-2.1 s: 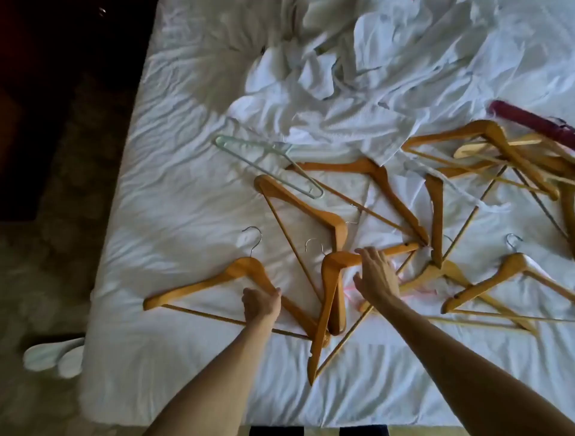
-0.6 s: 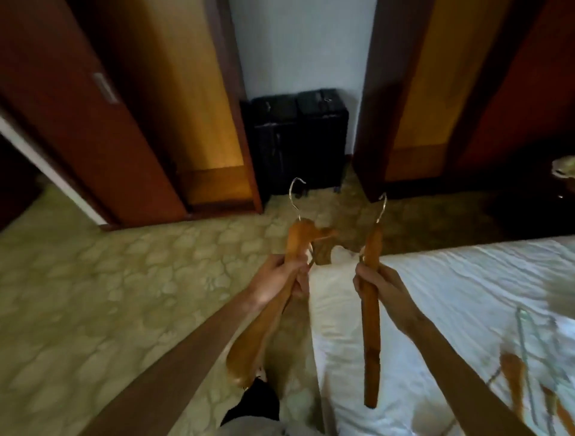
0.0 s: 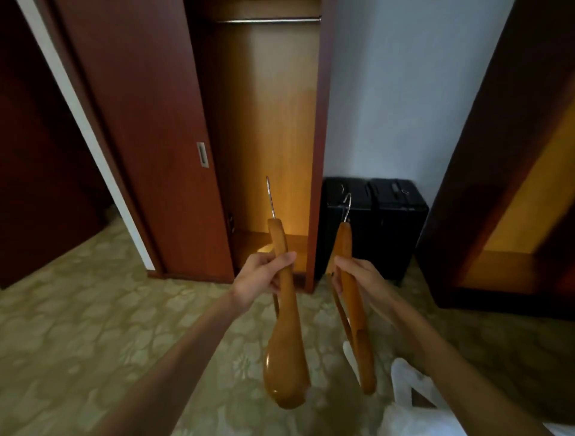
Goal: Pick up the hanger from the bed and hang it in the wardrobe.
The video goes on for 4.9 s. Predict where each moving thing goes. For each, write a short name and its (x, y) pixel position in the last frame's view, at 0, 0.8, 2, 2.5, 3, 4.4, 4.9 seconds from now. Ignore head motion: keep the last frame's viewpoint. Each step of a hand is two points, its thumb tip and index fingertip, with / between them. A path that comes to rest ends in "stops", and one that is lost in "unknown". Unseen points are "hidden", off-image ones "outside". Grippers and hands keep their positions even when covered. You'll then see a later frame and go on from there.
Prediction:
wide-shouldered wooden hanger: (284, 306) (263, 155) (295, 54) (304, 60) (303, 67) hidden hidden
slim wooden hanger: (350, 301) (291, 150) (311, 45) (310, 52) (310, 59) hidden hidden
left hand: (294, 254)/(293, 274) (270, 128)/(269, 140) (300, 32)/(296, 43) (307, 39)/(310, 51) (298, 54)/(298, 64) (239, 290)/(238, 285) (256, 361)/(253, 354)
right hand: (332, 259)/(334, 279) (286, 137)/(284, 140) (301, 26)/(300, 30) unknown

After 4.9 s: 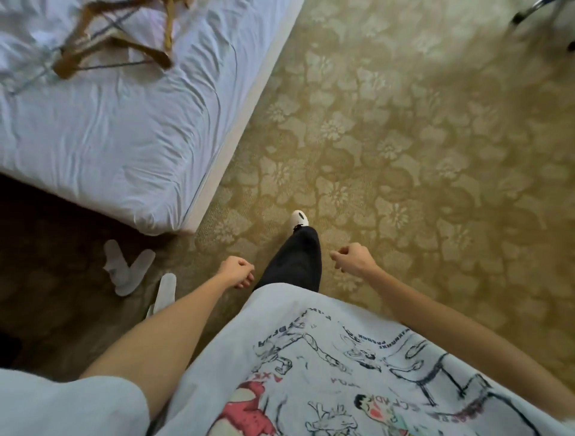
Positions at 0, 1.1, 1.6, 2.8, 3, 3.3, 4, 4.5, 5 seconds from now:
left hand: (251, 267)/(253, 275) outside outside outside outside outside outside outside outside
right hand: (332, 254)/(335, 267) outside outside outside outside outside outside outside outside

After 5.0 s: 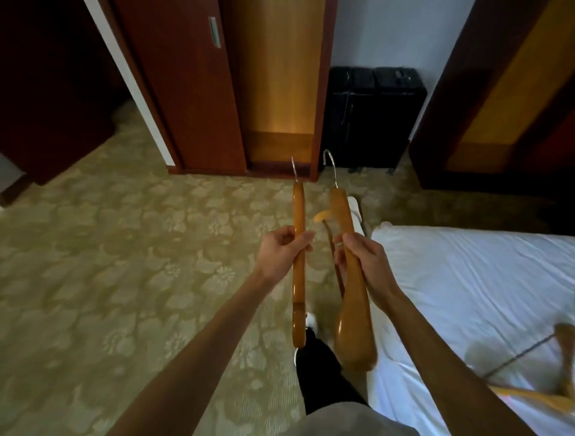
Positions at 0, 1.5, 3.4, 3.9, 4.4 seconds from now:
slim wooden hanger: (299, 265) (251, 13) outside stops
wide-shouldered wooden hanger: (351, 274) (266, 12) hidden hidden outside
left hand: (311, 234)/(310, 242) outside/(256, 4) outside outside outside
right hand: (346, 233)/(332, 242) outside/(264, 6) unknown

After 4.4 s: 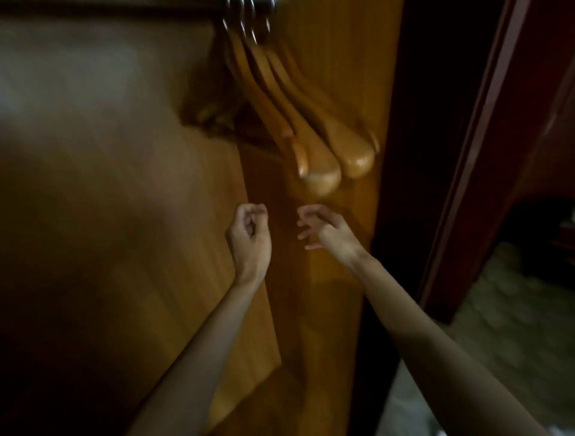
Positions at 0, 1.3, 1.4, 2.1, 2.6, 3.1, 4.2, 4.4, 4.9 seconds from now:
left hand: (261, 210)/(265, 216) outside outside unknown

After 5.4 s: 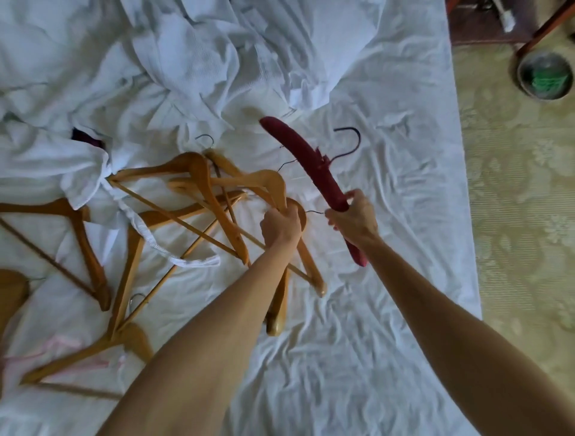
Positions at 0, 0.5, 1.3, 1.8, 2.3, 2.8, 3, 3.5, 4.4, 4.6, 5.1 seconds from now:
pale wide-shouldered wooden hanger: (272, 200) (264, 347) outside hidden hidden hidden hidden hidden hidden hidden hidden
dark red padded hanger: (320, 177) (380, 319) outside hidden hidden hidden hidden hidden hidden hidden hidden
left hand: (291, 202)/(288, 213) (268, 327)/(283, 378) unknown
right hand: (329, 214)/(341, 201) (371, 364)/(377, 363) unknown

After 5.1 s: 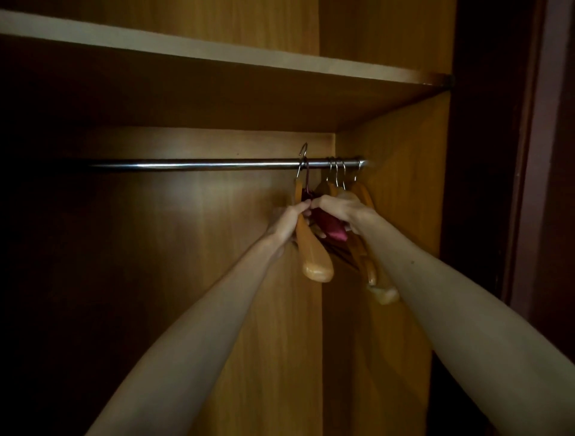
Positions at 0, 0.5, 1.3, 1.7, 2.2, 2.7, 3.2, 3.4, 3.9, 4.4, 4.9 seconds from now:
pale wide-shouldered wooden hanger: (306, 236) (319, 249) hidden hidden hidden hidden hidden hidden hidden hidden hidden
dark red padded hanger: (325, 218) (316, 209) hidden hidden hidden hidden hidden hidden hidden hidden hidden
left hand: (309, 200)/(313, 216) (310, 213)/(316, 237) outside outside unknown
right hand: (305, 205)/(314, 212) (312, 218)/(322, 232) outside unknown

